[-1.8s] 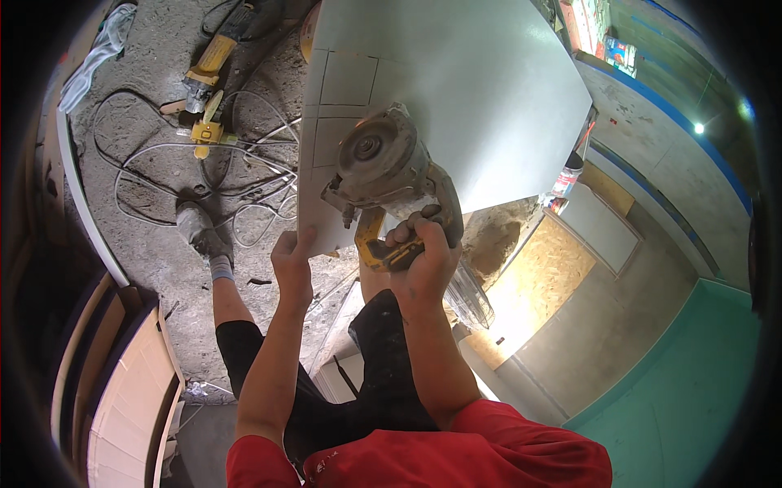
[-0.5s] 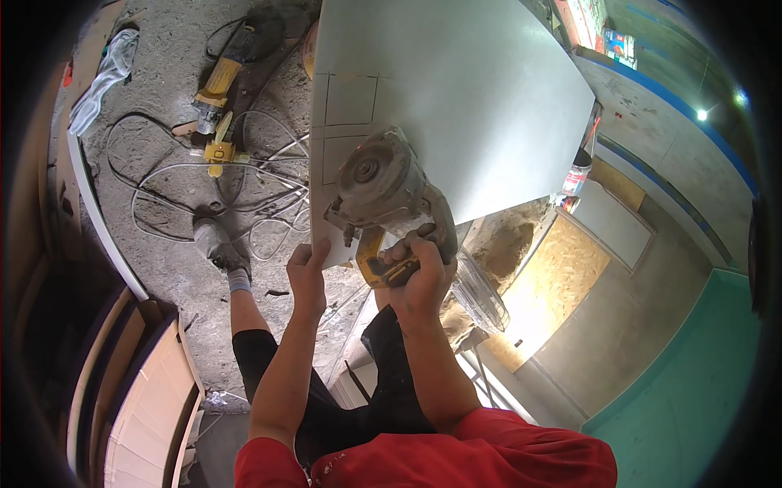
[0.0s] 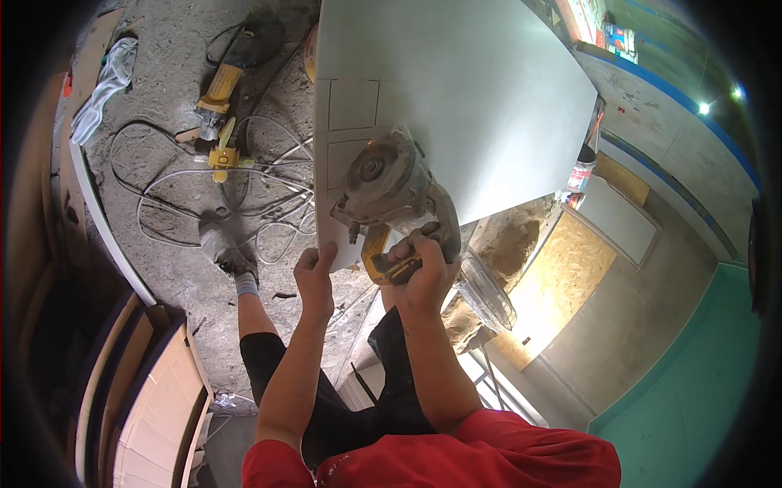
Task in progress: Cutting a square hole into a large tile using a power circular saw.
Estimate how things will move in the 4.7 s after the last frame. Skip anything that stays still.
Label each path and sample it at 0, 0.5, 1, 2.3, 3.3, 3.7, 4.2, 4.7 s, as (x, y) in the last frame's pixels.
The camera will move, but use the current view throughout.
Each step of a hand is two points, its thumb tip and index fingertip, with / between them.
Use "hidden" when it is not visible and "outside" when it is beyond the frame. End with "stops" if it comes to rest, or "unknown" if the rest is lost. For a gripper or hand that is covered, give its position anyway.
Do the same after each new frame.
gray and yellow circular saw: (398, 204) (428, 252) (432, 211) (402, 214) (395, 205) (394, 215) stops
left hand: (330, 247)/(331, 256) (322, 256)/(314, 247) (257, 206)/(253, 205) (327, 116)/(318, 126) (335, 118)/(326, 130) (339, 120)/(326, 130) (334, 119)/(319, 133) (335, 119)/(326, 131)
right hand: (420, 240)/(421, 234) (455, 294)/(457, 280) (452, 253)/(449, 242) (408, 245)/(413, 229) (415, 236)/(413, 223) (409, 251)/(413, 237) stops

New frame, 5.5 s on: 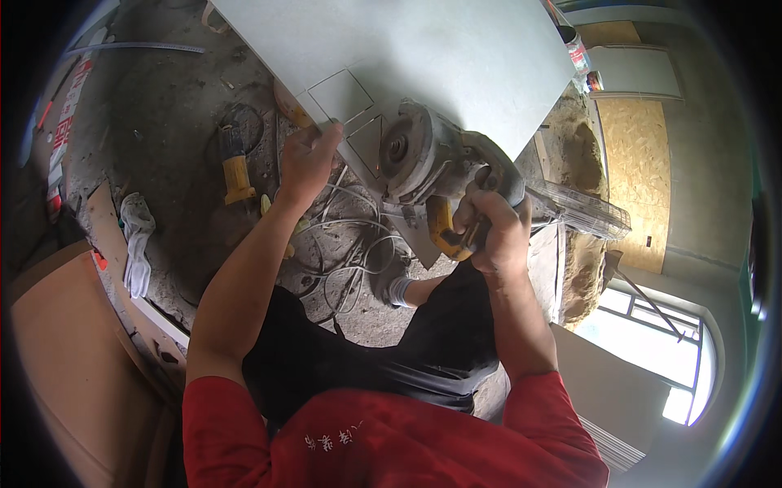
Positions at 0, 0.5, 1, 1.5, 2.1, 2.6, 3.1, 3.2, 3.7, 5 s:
gray and yellow circular saw: (444, 172) (443, 172) (441, 174) (441, 173) (441, 173) (439, 171) (437, 172) (437, 173) (437, 173) (434, 105)
right hand: (479, 193)/(471, 180) (478, 191)/(471, 180) (478, 194)/(470, 184) (479, 193)/(471, 184) (478, 191)/(470, 179) (474, 187)/(466, 174) (472, 187)/(466, 176) (471, 187)/(466, 177) (473, 188)/(465, 177) (485, 148)/(478, 138)

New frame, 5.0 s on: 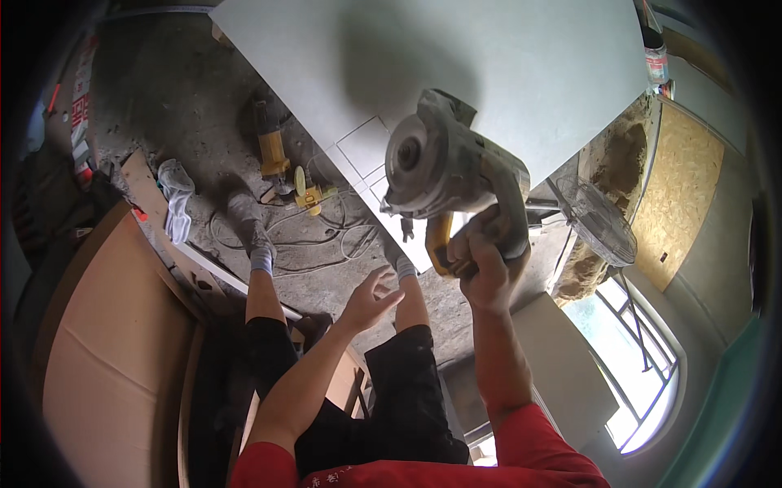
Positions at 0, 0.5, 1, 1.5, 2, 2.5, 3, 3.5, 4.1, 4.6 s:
gray and yellow circular saw: (452, 178) (433, 162) (429, 167) (431, 164) (431, 165) (431, 164) (428, 163) (428, 164) (424, 167) (420, 167)
left hand: (399, 289)/(387, 267) (407, 276)/(407, 254) (407, 273)/(410, 253) stops
right hand: (478, 239)/(478, 225) (458, 216)/(457, 200) (461, 217)/(459, 203) (465, 211)/(465, 196) (469, 209)/(471, 193) (469, 209)/(471, 192) (468, 207)/(466, 194) (464, 204)/(465, 196) (459, 206)/(459, 201) (454, 208)/(454, 202)

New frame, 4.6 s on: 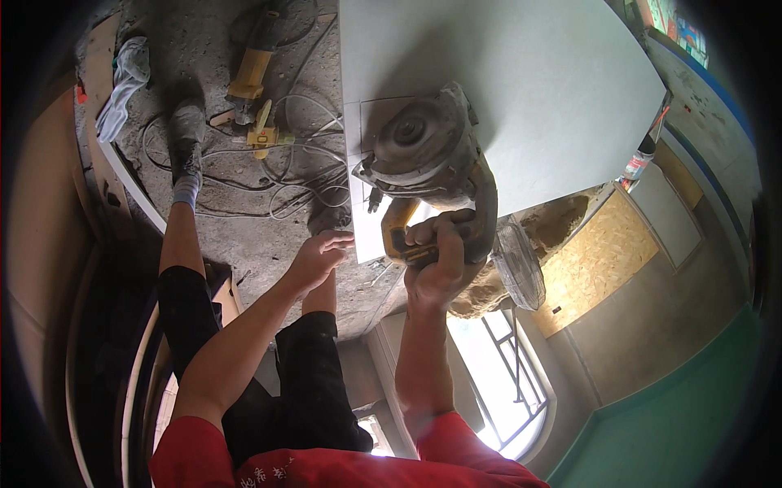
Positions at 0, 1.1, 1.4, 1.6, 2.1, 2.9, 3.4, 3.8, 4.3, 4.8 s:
gray and yellow circular saw: (428, 168) (423, 179) (421, 181) (419, 185) (418, 177) (416, 178) (431, 241) (421, 361) (356, 311) (365, 206)
left hand: (344, 256)/(353, 237) (349, 255)/(357, 237) (347, 255)/(357, 236) (347, 254)/(356, 236) (347, 255)/(356, 237) (347, 255)/(356, 237) (316, 240)/(318, 225) (168, 266)/(174, 255) (117, 132)/(130, 111) outside/(248, 7)
right hand: (444, 224)/(446, 218) (441, 234)/(444, 229) (440, 237)/(445, 228) (439, 241)/(443, 232) (435, 232)/(438, 226) (432, 232)/(434, 230) (446, 296)/(448, 287) (432, 393)/(429, 395) (349, 351)/(344, 352) (333, 258)/(332, 246)

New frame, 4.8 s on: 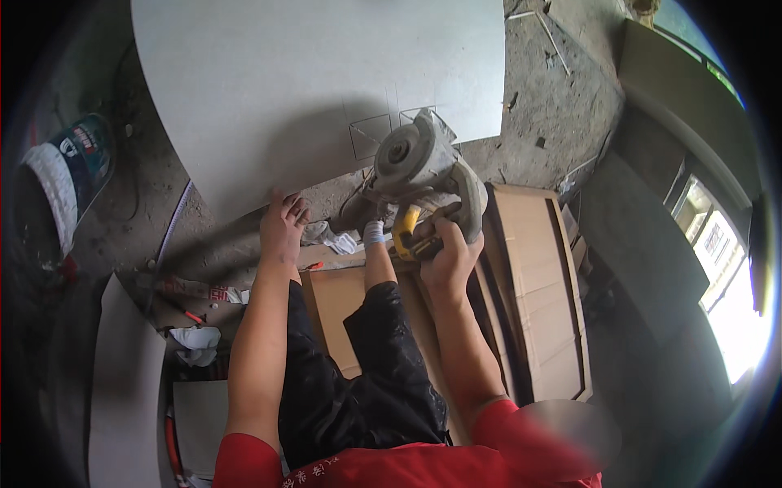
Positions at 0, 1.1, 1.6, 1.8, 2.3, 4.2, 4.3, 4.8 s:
right hand: (441, 223)/(435, 220) (438, 212)/(432, 206) (441, 207)/(436, 201) (441, 209)/(435, 205) (439, 213)/(434, 209) (432, 215)/(428, 206) (432, 216)/(427, 206) (437, 217)/(433, 215)

